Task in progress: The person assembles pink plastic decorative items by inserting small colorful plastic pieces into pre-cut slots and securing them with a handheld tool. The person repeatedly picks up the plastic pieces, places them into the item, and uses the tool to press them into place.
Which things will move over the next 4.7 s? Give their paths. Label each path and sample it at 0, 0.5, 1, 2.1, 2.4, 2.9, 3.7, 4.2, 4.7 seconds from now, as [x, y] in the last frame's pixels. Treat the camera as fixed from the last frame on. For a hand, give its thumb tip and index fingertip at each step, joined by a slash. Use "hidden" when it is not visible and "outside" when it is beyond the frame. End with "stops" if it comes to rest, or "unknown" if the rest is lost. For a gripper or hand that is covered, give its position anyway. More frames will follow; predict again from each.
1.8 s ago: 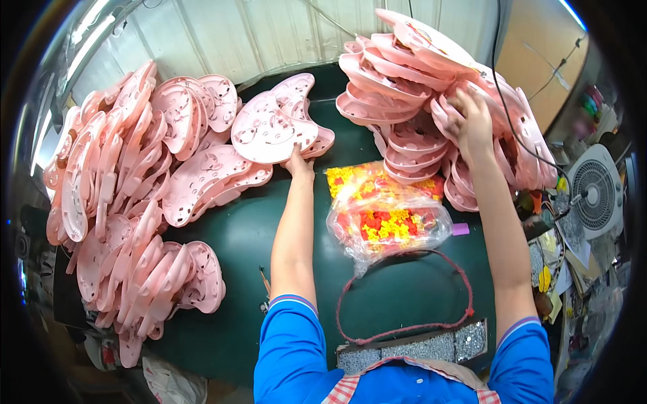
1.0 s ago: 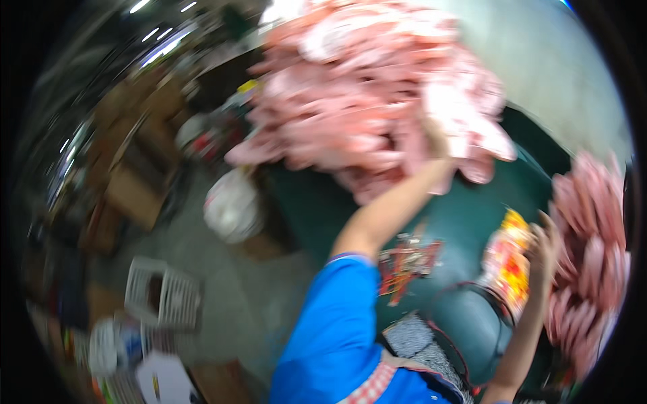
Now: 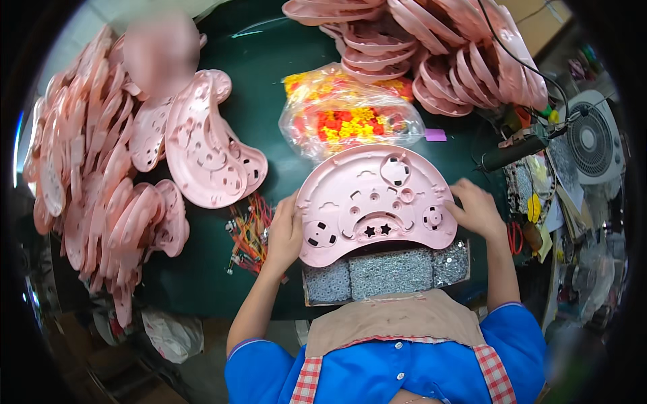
yellow plastic star: hidden hidden [341, 199] [388, 231] stops
red plastic star: hidden hidden [322, 131] [373, 232] stops
left hand: [298, 210]/[296, 189] [321, 140]/[322, 134] [323, 139]/[317, 129] [365, 259]/[364, 252] [372, 275]/[373, 270] [373, 290]/[375, 283] [366, 239]/[367, 232] [364, 234]/[366, 227] [376, 266]/[375, 259]
right hand: [448, 197]/[449, 186] [390, 143]/[389, 133] [351, 204]/[353, 190] [393, 227]/[391, 222] [401, 277]/[401, 270] [396, 239]/[397, 231] [393, 228]/[392, 222] [390, 229]/[390, 223] [466, 195]/[480, 182]

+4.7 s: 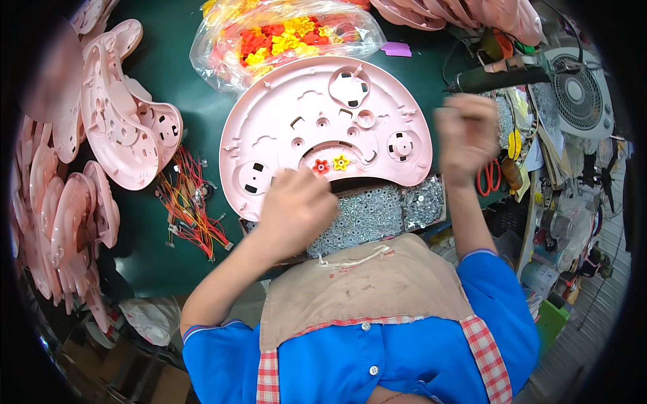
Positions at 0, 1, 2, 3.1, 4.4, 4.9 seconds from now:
dark green electric screwdriver: [501, 78] [466, 231] [478, 241] [477, 221] [484, 195] [480, 195]
left hand: [331, 207]/[328, 199] [352, 218]/[350, 210] [357, 219]/[357, 211] [161, 243]/[155, 243] [139, 262]/[130, 257] [155, 251]/[151, 250]
right hand: [442, 117]/[461, 103] [392, 233]/[409, 210] [417, 232]/[453, 185] [428, 205]/[448, 150] [438, 185]/[460, 136] [440, 182]/[455, 133]

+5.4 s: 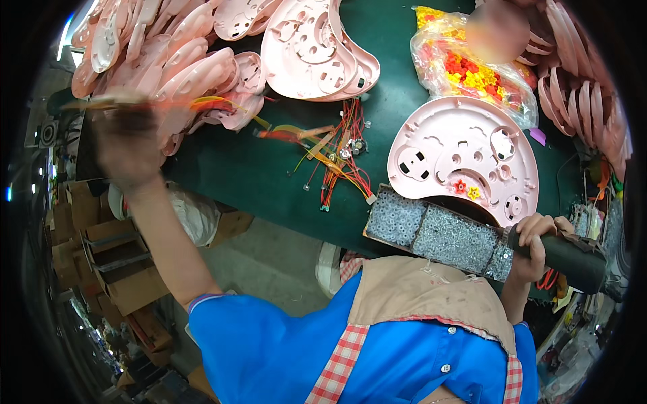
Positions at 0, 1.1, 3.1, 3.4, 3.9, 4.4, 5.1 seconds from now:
dark green electric screwdriver: [561, 257] [562, 254] [568, 260] [572, 262] [566, 264] [548, 241] [533, 269]
orange circuit board with wires: [152, 103] [277, 178] [79, 44] outside [477, 176] [468, 191] [472, 190]
left hand: [119, 115]/[130, 101] [276, 185]/[283, 174] unknown
right hand: [534, 239]/[559, 209] [536, 240]/[562, 209] [538, 253]/[561, 220] [537, 249]/[559, 222] [532, 235]/[564, 223] [513, 212]/[540, 201] [498, 250]/[499, 252]

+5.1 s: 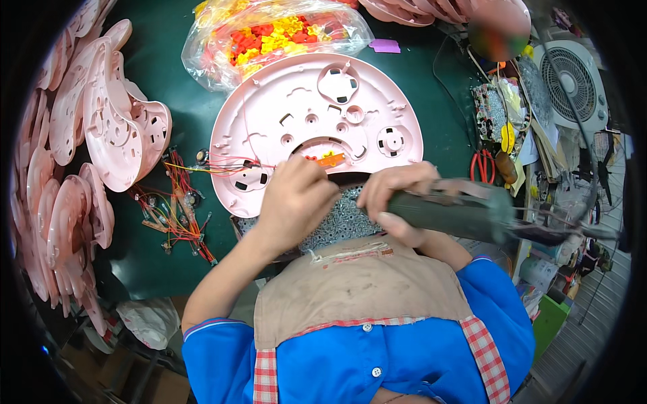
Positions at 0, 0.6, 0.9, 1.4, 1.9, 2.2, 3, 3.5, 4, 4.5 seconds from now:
dark green electric screwdriver: [445, 210] [481, 214] [489, 218] [423, 177] [451, 200] [441, 224] [444, 223] [393, 170] [385, 164] [477, 191]
orange circuit board with wires: [326, 162] [326, 162] [326, 162] [319, 162] [321, 161] [321, 161] [321, 161] [311, 164] [304, 163] [321, 164]
left hand: [331, 200]/[332, 186] [342, 210]/[344, 197] [346, 216]/[347, 197] [298, 168]/[296, 161] [303, 185]/[297, 174] [332, 219]/[331, 211] [323, 212]/[318, 203] [218, 169]/[209, 156] [209, 185]/[208, 174] [337, 162]/[340, 143]
right hand: [382, 216]/[387, 217] [431, 238]/[470, 182] [430, 237]/[469, 179] [347, 174]/[374, 132] [372, 204]/[384, 154] [372, 238]/[383, 200] [374, 241]/[400, 187] [316, 172]/[335, 129] [312, 173]/[322, 133] [423, 191]/[442, 160]

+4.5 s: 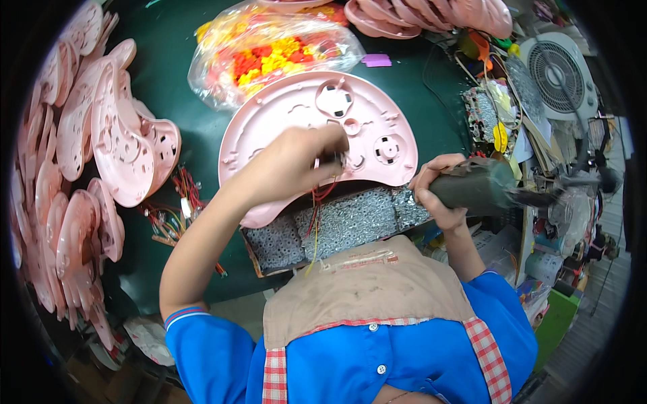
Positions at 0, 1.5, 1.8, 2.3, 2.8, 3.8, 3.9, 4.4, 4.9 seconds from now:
dark green electric screwdriver: [468, 188] [511, 210] [518, 203] [520, 192] [484, 141] [495, 195] [511, 201] [512, 195] [520, 198]
orange circuit board with wires: [323, 174] [343, 167] [348, 160] stops
left hand: [337, 172]/[339, 154] [345, 137]/[349, 121] [384, 187]/[386, 167] [391, 200]/[387, 189] [358, 164]/[349, 136] [382, 184]/[381, 171] [401, 203]/[402, 189] [387, 201]/[386, 193] [406, 202]/[408, 189]
right hand: [418, 193]/[433, 163] [462, 210]/[487, 180] [473, 214]/[500, 177] [480, 218]/[514, 174] [417, 130]/[447, 94] [439, 197]/[459, 166] [463, 207]/[485, 174] [459, 205]/[480, 168] [476, 207]/[499, 172]

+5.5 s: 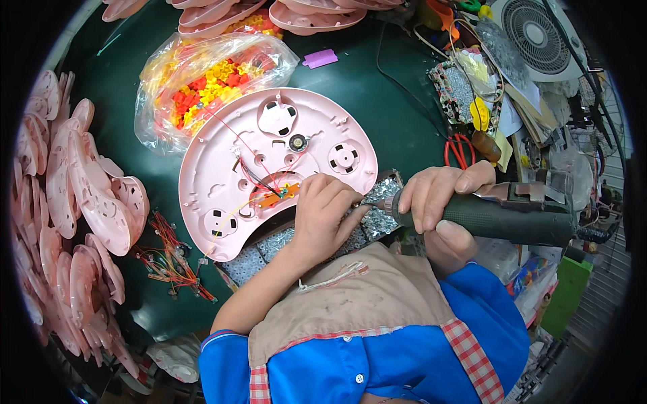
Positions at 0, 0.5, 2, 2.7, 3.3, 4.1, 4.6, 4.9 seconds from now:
dark green electric screwdriver: [488, 214] [499, 217] [361, 109] [429, 82] stops
orange circuit board with wires: [278, 197] [278, 197] hidden [269, 202] [261, 203] [263, 204] [271, 200] [278, 197]
left hand: [362, 212]/[357, 201] [375, 208]/[377, 197] [306, 170]/[290, 151] [250, 169]/[246, 161] [245, 202]/[238, 198] [252, 185]/[251, 176] [248, 188]/[251, 178] [269, 174]/[269, 164]
right hand: [438, 231]/[465, 180] [446, 221]/[475, 175] [295, 132]/[300, 94] [332, 161]/[352, 122] [306, 134]/[304, 127] [279, 153]/[274, 147] [297, 160]/[291, 155] [312, 174]/[291, 161]

